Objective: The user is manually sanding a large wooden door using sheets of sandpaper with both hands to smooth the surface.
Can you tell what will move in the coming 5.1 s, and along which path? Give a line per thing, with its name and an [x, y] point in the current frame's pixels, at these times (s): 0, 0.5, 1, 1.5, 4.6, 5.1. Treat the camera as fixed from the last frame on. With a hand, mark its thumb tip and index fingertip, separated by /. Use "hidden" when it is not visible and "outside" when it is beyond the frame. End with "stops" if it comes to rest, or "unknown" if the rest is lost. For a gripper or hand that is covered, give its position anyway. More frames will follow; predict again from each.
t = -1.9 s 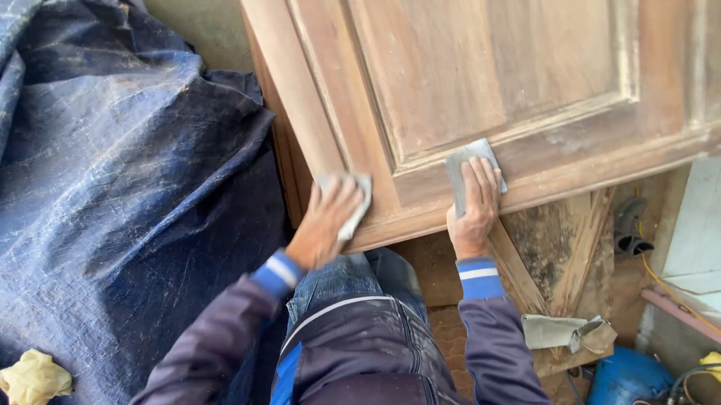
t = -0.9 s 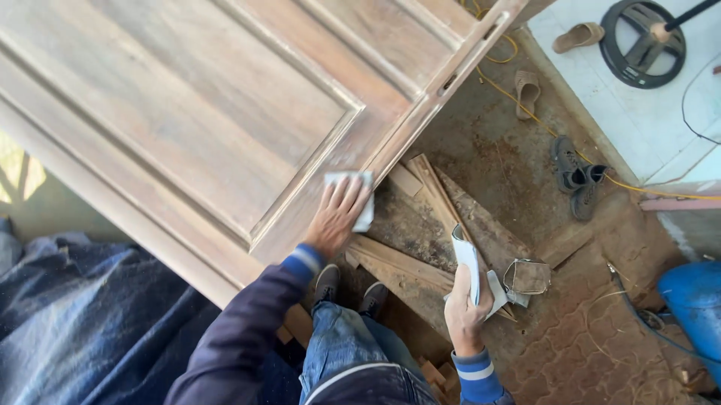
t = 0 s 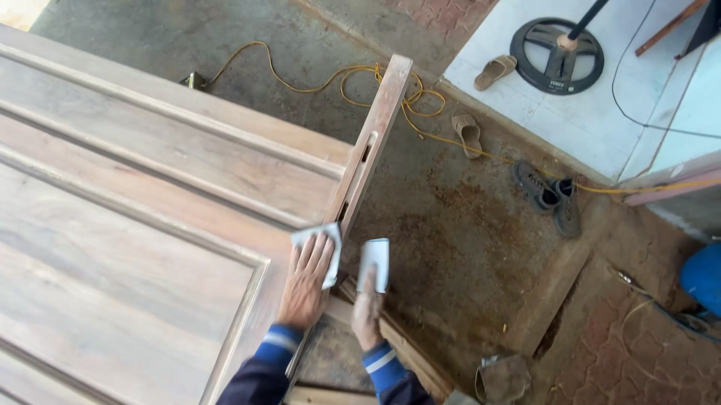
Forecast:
folded gray sandpaper sheet: [319, 253] [317, 253] [323, 249] [331, 256] [413, 143] [381, 127]
folded gray sandpaper sheet: [374, 264] [373, 147] [387, 92] [373, 154] hidden hidden
left hand: [326, 280]/[328, 237] [326, 276]/[326, 235] [337, 271]/[330, 235] [340, 275]/[336, 240] [429, 143]/[406, 134] [388, 114]/[366, 123]
right hand: [392, 257]/[391, 247] [362, 159]/[369, 141] [371, 116]/[368, 97] [357, 167]/[349, 154] unknown

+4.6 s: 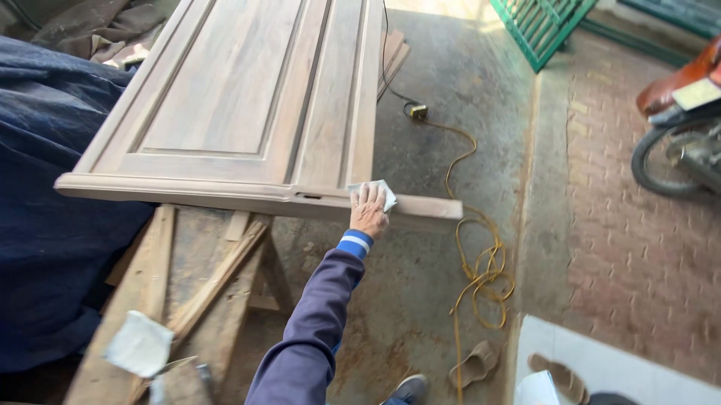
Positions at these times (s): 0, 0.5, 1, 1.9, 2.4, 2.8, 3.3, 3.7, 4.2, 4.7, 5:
folded gray sandpaper sheet: [374, 196] [378, 165] [373, 186] [365, 85] [368, 53] outside [344, 47] [351, 7] [346, 66] [345, 70] [347, 75]
folded gray sandpaper sheet: hidden hidden [587, 181] [400, 18] [378, 39] outside [362, 27] outside outside outside [329, 21]
left hand: [381, 212]/[379, 186] [392, 168]/[377, 152] [391, 190]/[372, 175] [375, 96]/[367, 77] [383, 61]/[371, 45] [372, 7]/outside [358, 55]/[346, 40] [362, 14]/[353, 5] [358, 71]/[346, 61] [355, 71]/[346, 67] [356, 77]/[348, 72]

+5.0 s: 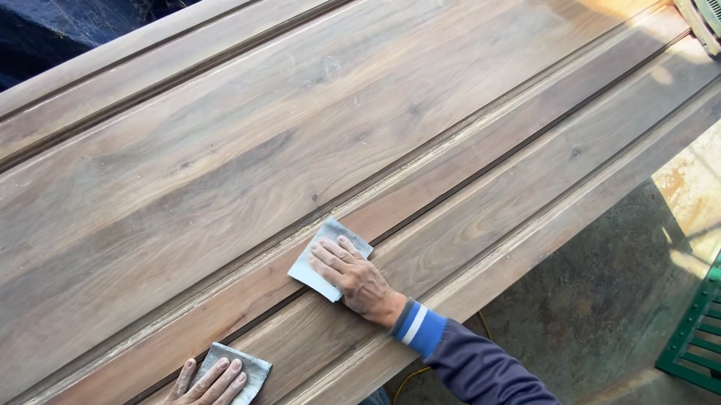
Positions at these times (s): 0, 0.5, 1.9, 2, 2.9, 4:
folded gray sandpaper sheet: [232, 377] [232, 375] [259, 357] [261, 365] outside outside
folded gray sandpaper sheet: [329, 259] [356, 246] [313, 265] [375, 226] [174, 315] [122, 366]
left hand: [232, 400]/[241, 373] [231, 400]/[240, 372] [246, 398]/[268, 353] [253, 397]/[271, 356] outside outside
right hand: [342, 257]/[322, 245] [380, 235]/[361, 220] [325, 276]/[305, 258] [372, 239]/[359, 221] [190, 330]/[161, 306] [149, 364]/[124, 349]

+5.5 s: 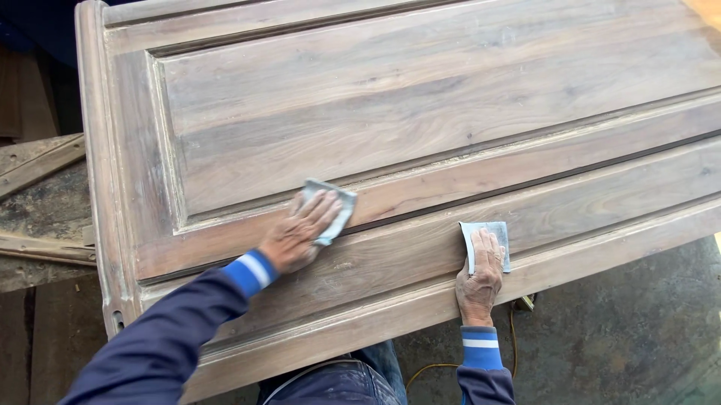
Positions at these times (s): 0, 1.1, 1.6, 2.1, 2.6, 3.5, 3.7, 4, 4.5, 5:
folded gray sandpaper sheet: [327, 210] [233, 208] [182, 197] [183, 190] [178, 190] [176, 185] [172, 181] [176, 185] [171, 185] [148, 177]
folded gray sandpaper sheet: [486, 245] [488, 220] [316, 181] [294, 184] [266, 197] [328, 174] [293, 170] [384, 152] [398, 147] [423, 153]
left hand: [326, 236]/[341, 204] [230, 234]/[255, 205] [180, 226]/[198, 192] [178, 218]/[197, 183] [176, 219]/[194, 183] [170, 216]/[191, 177] [170, 216]/[189, 175] [170, 216]/[192, 177] [171, 217]/[188, 178] [153, 202]/[147, 164]
right hand: [470, 255]/[473, 233] [475, 223]/[479, 206] [326, 191]/[309, 170] [321, 190]/[300, 168] [293, 206]/[272, 180] [333, 186]/[325, 168] [303, 181]/[286, 161] [375, 162]/[372, 156] [381, 161]/[382, 157] [396, 166]/[398, 158]

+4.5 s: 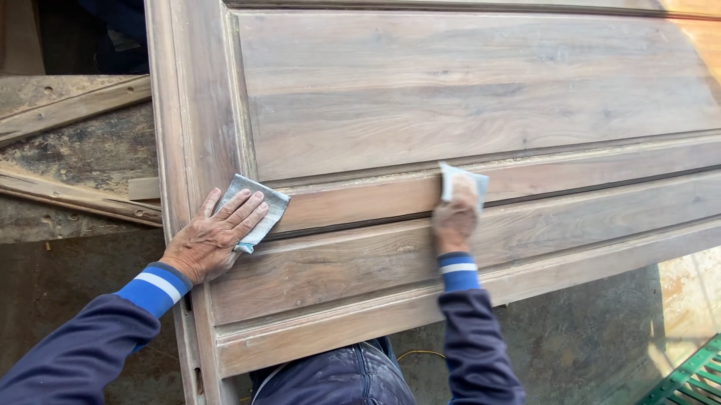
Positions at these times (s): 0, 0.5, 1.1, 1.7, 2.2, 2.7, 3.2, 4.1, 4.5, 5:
folded gray sandpaper sheet: [251, 210] [237, 203] [192, 205] [190, 200] [194, 199] [184, 203] [177, 198] [216, 203] [326, 232] [380, 226]
folded gray sandpaper sheet: [463, 187] [493, 198] [419, 218] [464, 214] [317, 241] [341, 224] [243, 236] [506, 195] [428, 221] [479, 213]
left hand: [247, 243]/[270, 204] [236, 229]/[240, 192] [196, 222]/[183, 188] [191, 215]/[176, 180] [195, 216]/[182, 181] [185, 218]/[171, 183] [177, 215]/[162, 179] [221, 217]/[218, 186] [318, 259]/[337, 226] [379, 255]/[394, 222]
right hand: [444, 198]/[444, 194] [463, 206]/[464, 198] [397, 225]/[391, 205] [443, 223]/[446, 210] [310, 254]/[296, 236] [343, 234]/[328, 218] [251, 250]/[228, 235] [487, 199]/[486, 190] [428, 232]/[423, 213] [481, 220]/[476, 204]

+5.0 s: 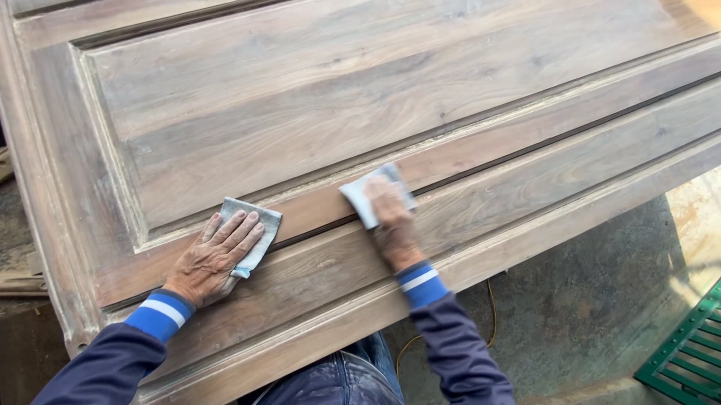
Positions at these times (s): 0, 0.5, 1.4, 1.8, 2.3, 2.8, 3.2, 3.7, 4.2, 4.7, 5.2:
folded gray sandpaper sheet: [247, 234] [253, 227] [503, 176] [413, 223] [524, 171] [361, 241] [361, 235] [362, 229] [365, 219] [364, 216] [358, 227]
folded gray sandpaper sheet: [377, 195] [318, 210] [552, 251] [548, 255] [549, 252] [552, 175] [526, 160] [559, 150] [550, 154] [523, 173] [475, 178]
left hand: [253, 265]/[263, 226] [261, 262]/[269, 218] [482, 201]/[512, 176] [410, 248]/[433, 216] [504, 200]/[536, 170] [364, 270]/[376, 234] [363, 263]/[376, 228] [363, 260]/[378, 223] [365, 254]/[380, 216] [366, 249]/[382, 213] [352, 252]/[371, 222]
right hand: [382, 203]/[373, 186] [326, 220]/[314, 201] [537, 252]/[545, 235] [528, 255]/[541, 238] [529, 258]/[543, 238] [527, 182]/[532, 166] [508, 171]/[508, 157] [532, 159]/[532, 151] [527, 167]/[525, 155] [509, 186]/[514, 173] [473, 191]/[464, 173]

